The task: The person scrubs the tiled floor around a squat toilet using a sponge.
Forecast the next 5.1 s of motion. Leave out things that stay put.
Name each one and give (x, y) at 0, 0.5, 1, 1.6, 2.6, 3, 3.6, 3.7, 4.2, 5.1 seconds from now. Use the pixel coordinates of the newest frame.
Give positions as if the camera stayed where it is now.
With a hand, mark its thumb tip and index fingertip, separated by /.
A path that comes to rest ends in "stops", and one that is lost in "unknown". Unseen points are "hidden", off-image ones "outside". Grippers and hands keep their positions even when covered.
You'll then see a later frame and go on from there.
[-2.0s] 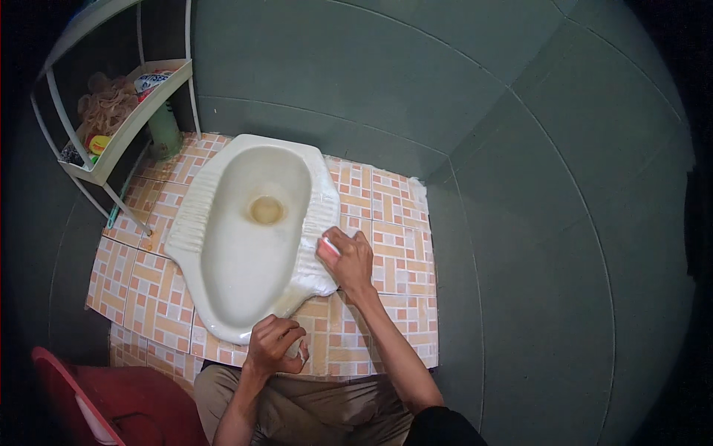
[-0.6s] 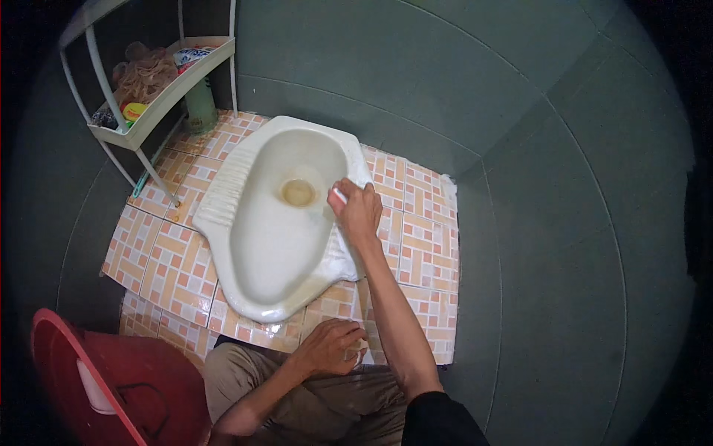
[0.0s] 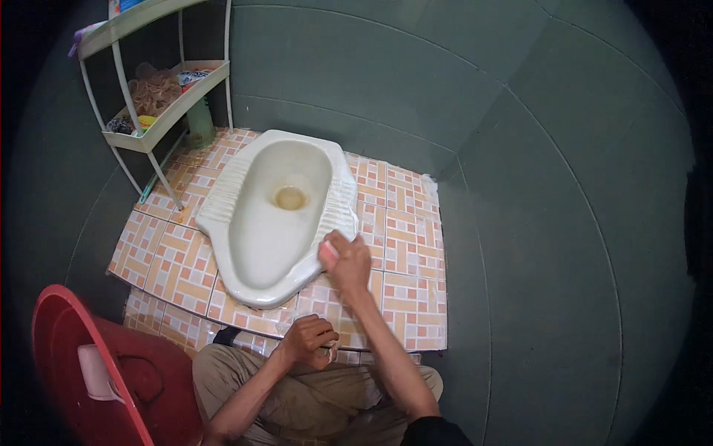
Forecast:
pink and white scrub brush: (332, 252) (352, 191) (331, 253) (349, 217) (348, 228) (340, 250) (347, 170) (344, 164) (339, 252) (339, 228)
left hand: (329, 348)/(335, 338) (362, 370)/(365, 366) (331, 334)/(335, 334) (327, 322)/(333, 321) (327, 321)/(334, 320) (328, 324)/(334, 320) (333, 324)/(338, 322) (333, 324)/(337, 322) (329, 319)/(334, 317) (331, 318)/(335, 317)
right hand: (320, 248)/(327, 242) (332, 191)/(341, 185) (320, 251)/(328, 236) (339, 213)/(355, 219) (340, 222)/(355, 221) (332, 246)/(349, 235) (339, 166)/(354, 171) (338, 161)/(352, 168) (328, 249)/(354, 247) (331, 223)/(353, 221)

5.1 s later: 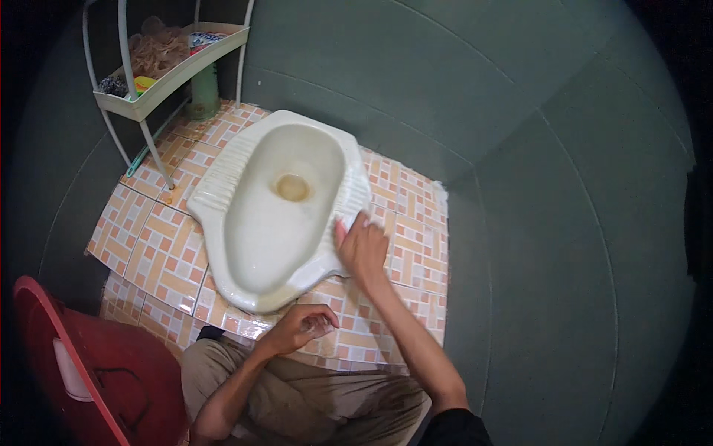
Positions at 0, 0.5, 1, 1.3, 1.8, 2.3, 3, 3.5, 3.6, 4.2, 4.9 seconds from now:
pink and white scrub brush: (346, 227) (348, 185) (345, 200) (341, 252) (361, 148) (339, 259) (344, 215) (371, 261) (363, 260) (349, 254) (344, 249)
right hand: (338, 221)/(362, 222) (342, 177)/(363, 184) (334, 197)/(357, 196) (331, 251)/(356, 246) (352, 143)/(372, 150) (328, 258)/(353, 246) (332, 214)/(350, 195) (365, 262)/(380, 242) (360, 260)/(373, 239) (353, 252)/(362, 242) (343, 248)/(354, 228)

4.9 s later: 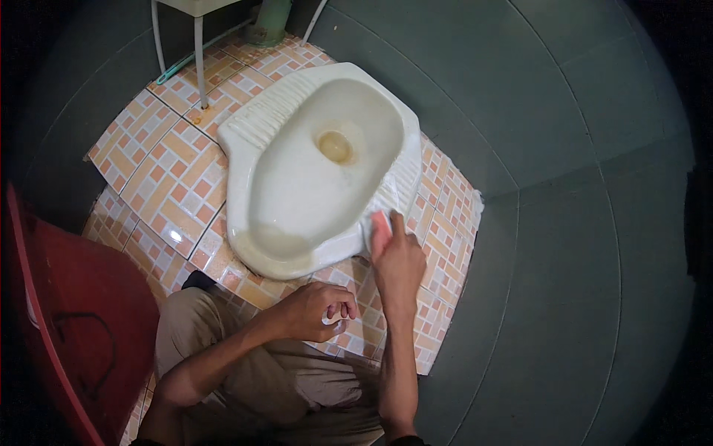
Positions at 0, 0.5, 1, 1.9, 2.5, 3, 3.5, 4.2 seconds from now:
pink and white scrub brush: (380, 231) (394, 243) (398, 244) (393, 235) (386, 231) (382, 233) (385, 235) (387, 236)
left hand: (345, 326)/(349, 317) (345, 326)/(350, 317) (344, 325)/(348, 316) (331, 324)/(343, 316) (328, 320)/(338, 313) (337, 314)/(355, 300) (351, 211)/(361, 192) (340, 190)/(350, 178)
right hand: (380, 230)/(397, 213) (390, 240)/(408, 226) (390, 241)/(407, 225) (385, 236)/(403, 225) (375, 232)/(393, 220) (374, 235)/(390, 218) (379, 238)/(395, 222) (377, 237)/(393, 223)

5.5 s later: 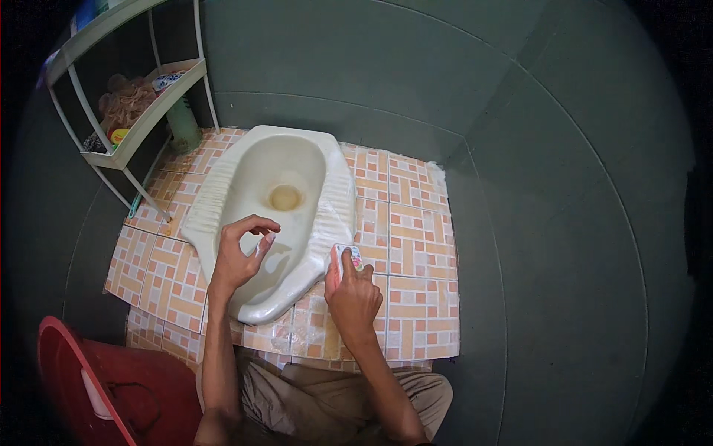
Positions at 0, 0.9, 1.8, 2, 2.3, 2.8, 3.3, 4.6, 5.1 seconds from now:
pink and white scrub brush: (345, 261) (324, 246) (318, 240) (347, 247) (318, 243) (353, 249) (359, 255) (335, 248) (305, 256)
right hand: (332, 265)/(346, 249) (310, 253)/(323, 234) (306, 247)/(318, 228) (331, 251)/(343, 233) (306, 250)/(318, 231) (338, 256)/(354, 236) (346, 261)/(361, 241) (323, 257)/(334, 235) (295, 268)/(305, 244)

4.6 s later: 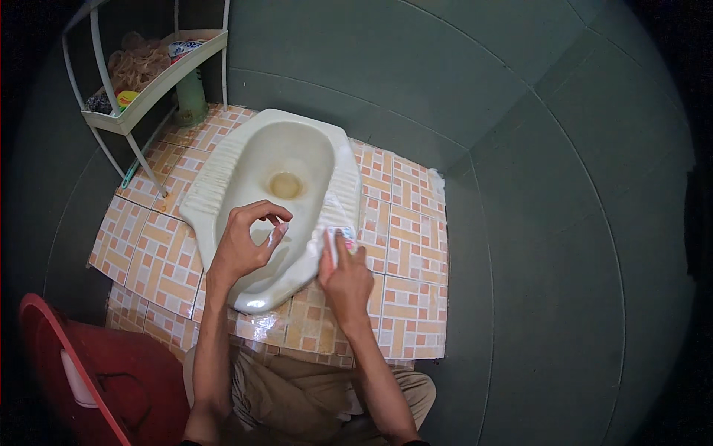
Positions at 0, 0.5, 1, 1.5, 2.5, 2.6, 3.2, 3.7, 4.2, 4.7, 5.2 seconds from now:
pink and white scrub brush: (340, 243) (309, 248) (362, 255) (327, 253) (308, 254) (331, 248) (292, 274) (342, 254) (350, 236) (321, 265) (339, 261)
right hand: (326, 251)/(340, 231) (297, 260)/(311, 237) (365, 251)/(369, 242) (314, 266)/(333, 239) (299, 266)/(309, 237) (321, 258)/(334, 231) (285, 290)/(289, 254) (328, 268)/(342, 236) (334, 248)/(345, 219) (309, 281)/(318, 249) (331, 270)/(344, 239)

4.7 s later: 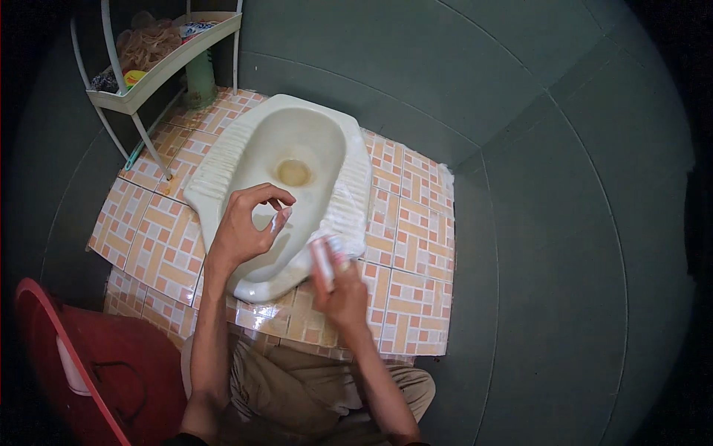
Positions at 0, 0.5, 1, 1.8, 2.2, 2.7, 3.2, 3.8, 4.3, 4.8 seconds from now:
pink and white scrub brush: (328, 255) (346, 252) (336, 235) (341, 233) (353, 236) (366, 241) (358, 240) (336, 229) (371, 243) (339, 223)
right hand: (315, 271)/(326, 239) (337, 261)/(353, 230) (327, 244)/(347, 219) (326, 243)/(343, 216) (337, 244)/(360, 220) (351, 247)/(371, 223) (344, 250)/(362, 221) (322, 240)/(339, 211) (366, 250)/(375, 219) (337, 237)/(331, 208)

